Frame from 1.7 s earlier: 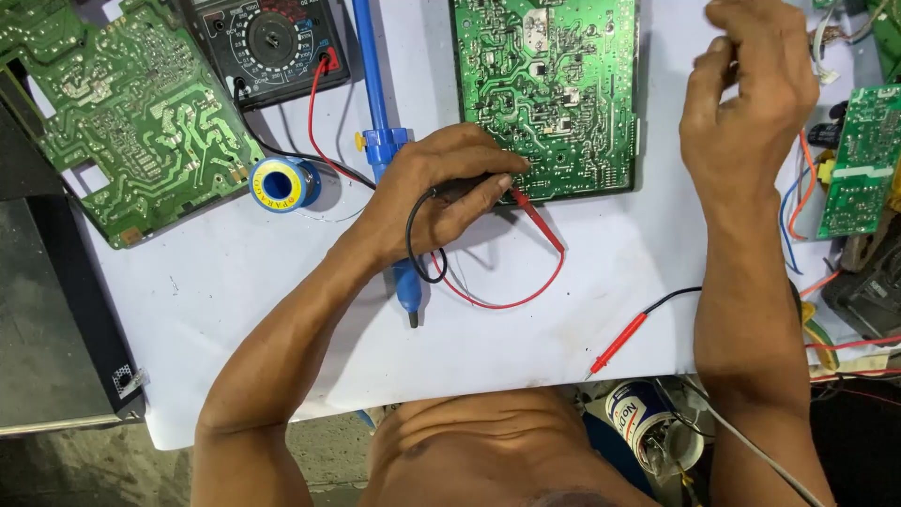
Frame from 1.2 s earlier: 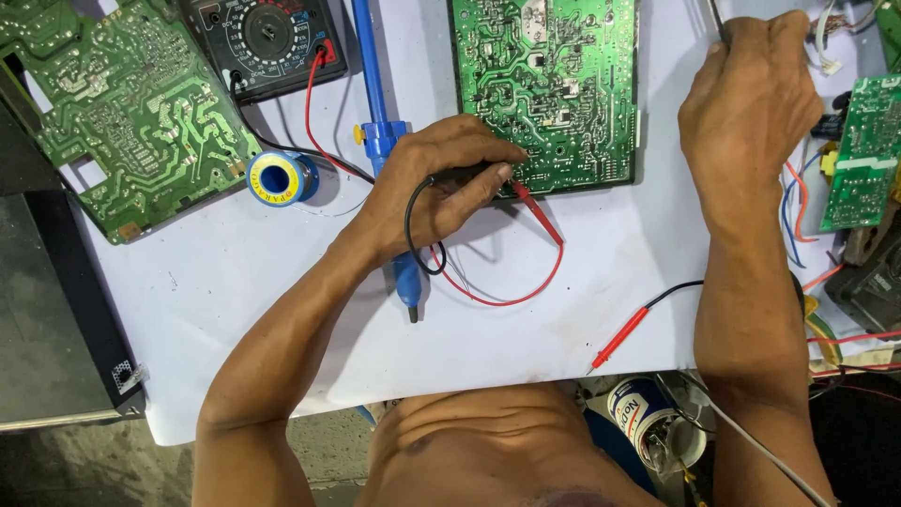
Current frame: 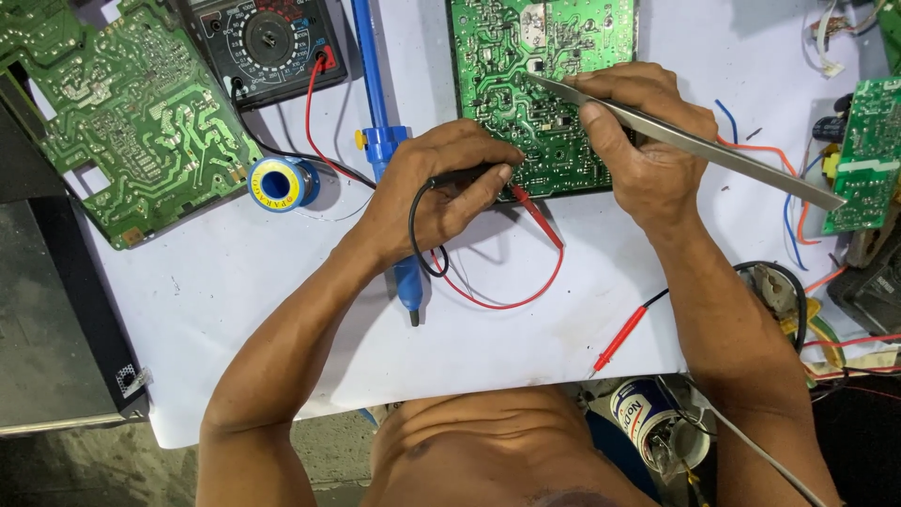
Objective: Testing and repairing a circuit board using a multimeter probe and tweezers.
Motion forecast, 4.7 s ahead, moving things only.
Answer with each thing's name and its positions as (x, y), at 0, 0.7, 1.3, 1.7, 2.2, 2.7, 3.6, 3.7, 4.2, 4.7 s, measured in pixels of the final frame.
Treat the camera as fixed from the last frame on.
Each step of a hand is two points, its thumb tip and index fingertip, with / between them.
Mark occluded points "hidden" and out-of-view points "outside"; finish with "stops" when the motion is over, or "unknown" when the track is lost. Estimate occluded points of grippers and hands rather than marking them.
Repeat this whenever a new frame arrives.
long metal tweezers: (681, 139) (692, 125) (699, 121) (700, 131) (676, 140) (688, 143) (693, 142) (678, 151) (685, 156) (688, 158)
black multimeter probe: (467, 173) (466, 174) (466, 174) (443, 119) (444, 93) (417, 89) stops
left hand: (507, 169)/(522, 160) (506, 167)/(522, 161) (506, 168)/(521, 162) (470, 104)/(476, 59) (475, 66)/(479, 45) (454, 54)/(477, 45) (461, 57)/(478, 44) stops
right hand: (585, 103)/(581, 86) (588, 94)/(585, 84) (589, 95)/(586, 81) (596, 100)/(588, 89) (583, 98)/(582, 82) (595, 101)/(589, 91) (593, 104)/(589, 93) (586, 104)/(584, 90) (591, 107)/(587, 96) (601, 103)/(600, 93)

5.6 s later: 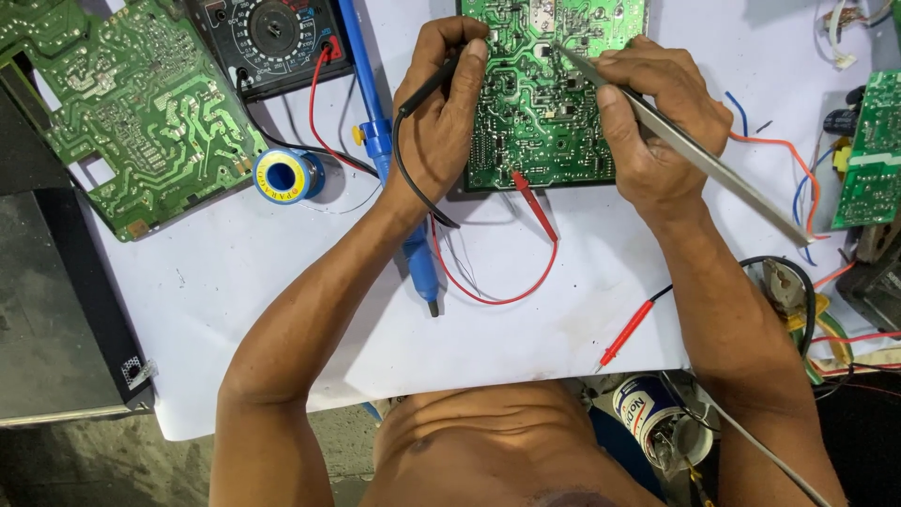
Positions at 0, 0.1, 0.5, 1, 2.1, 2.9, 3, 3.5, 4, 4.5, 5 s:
long metal tweezers: (679, 141) (674, 143) (685, 141) (708, 136) (716, 135) (683, 131) (684, 129) (690, 131) (674, 130) (647, 141) (645, 142)
right hand: (603, 87)/(603, 70) (601, 86)/(601, 69) (608, 89)/(606, 70) (620, 82)/(616, 71) (627, 82)/(621, 69) (606, 80)/(610, 58) (611, 79)/(612, 55) (608, 82)/(608, 63) (594, 87)/(596, 63) (566, 103)/(563, 75) (570, 102)/(566, 71)

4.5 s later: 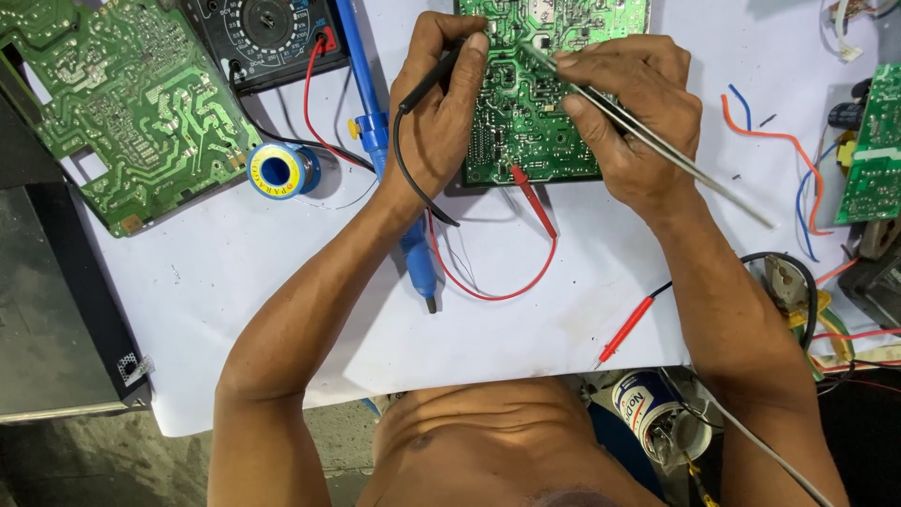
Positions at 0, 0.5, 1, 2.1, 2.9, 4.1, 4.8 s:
long metal tweezers: (648, 135) (645, 136) (631, 148) (655, 150) (667, 151) stops
right hand: (565, 96)/(562, 68) (569, 96)/(566, 64) (557, 99)/(554, 74) (577, 103)/(570, 87) (584, 101)/(576, 85) (591, 95)/(588, 73) (582, 108)/(576, 87)

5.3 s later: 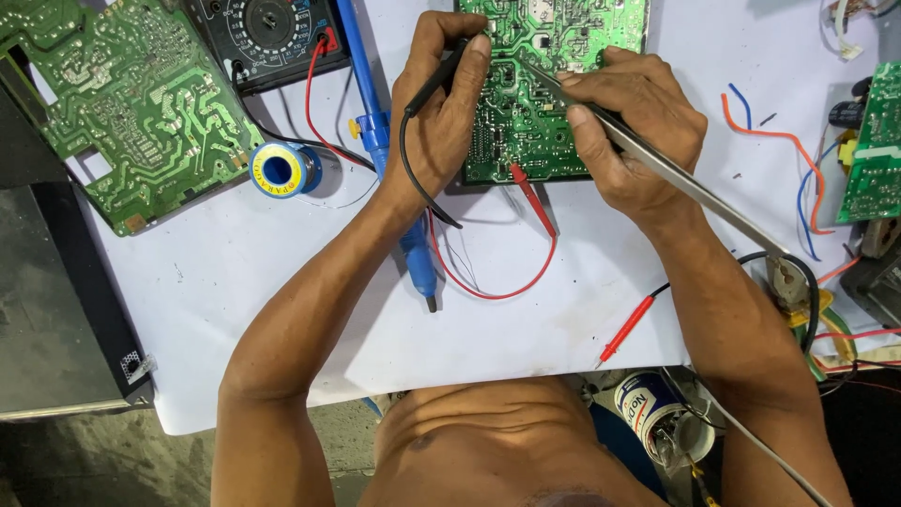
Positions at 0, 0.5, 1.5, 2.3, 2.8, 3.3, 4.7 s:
long metal tweezers: (652, 158) (672, 155) (688, 156) (674, 154) (714, 150) (695, 150) (712, 161)
right hand: (573, 106)/(568, 89) (582, 105)/(578, 90) (597, 99)/(592, 89) (593, 93)/(588, 80) (621, 92)/(610, 86) (619, 78)/(611, 70) (617, 93)/(609, 91)

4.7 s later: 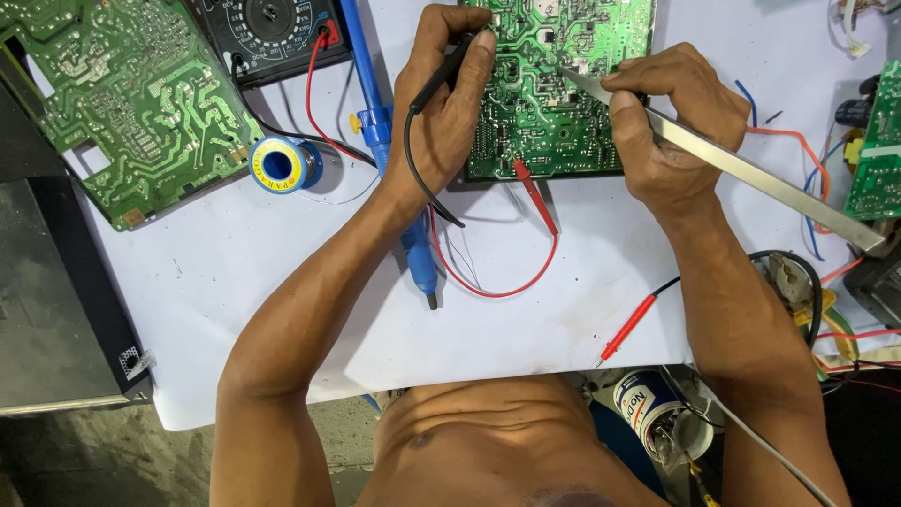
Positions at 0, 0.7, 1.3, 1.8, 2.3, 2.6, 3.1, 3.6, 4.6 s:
long metal tweezers: (719, 158) (727, 142) (734, 126) (736, 126) (730, 133) (734, 131) (731, 132) (717, 137) (732, 146)
right hand: (624, 88)/(615, 86) (624, 86)/(612, 79) (640, 83)/(622, 74) (638, 83)/(623, 72) (628, 85)/(621, 79) (641, 84)/(632, 75) (622, 82)/(619, 77) (625, 76)/(620, 68) (634, 84)/(629, 80)

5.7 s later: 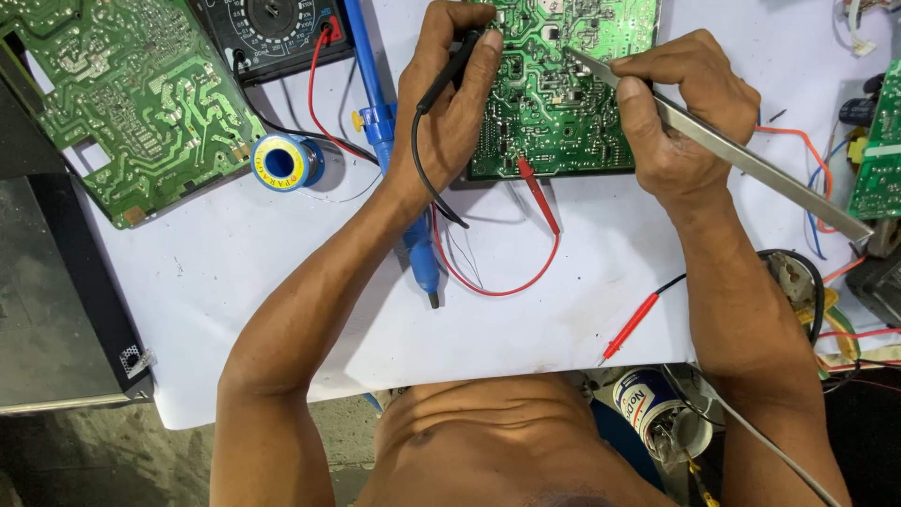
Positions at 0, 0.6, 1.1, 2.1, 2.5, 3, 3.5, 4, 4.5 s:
long metal tweezers: (715, 142) (706, 144) (699, 131) (705, 130) (690, 130) (703, 137) (697, 135) (700, 143) (701, 132)
left hand: (493, 45)/(495, 23) (496, 44)/(495, 21) (493, 43)/(494, 18) (496, 45)/(496, 15) (499, 45)/(496, 43) stops
right hand: (624, 75)/(622, 69) (623, 77)/(621, 68) (619, 67)/(624, 51) (636, 59)/(642, 42) (624, 63)/(629, 46) (634, 58)/(637, 46) (632, 59)/(633, 45) (627, 69)/(629, 61) (622, 67)/(624, 56)

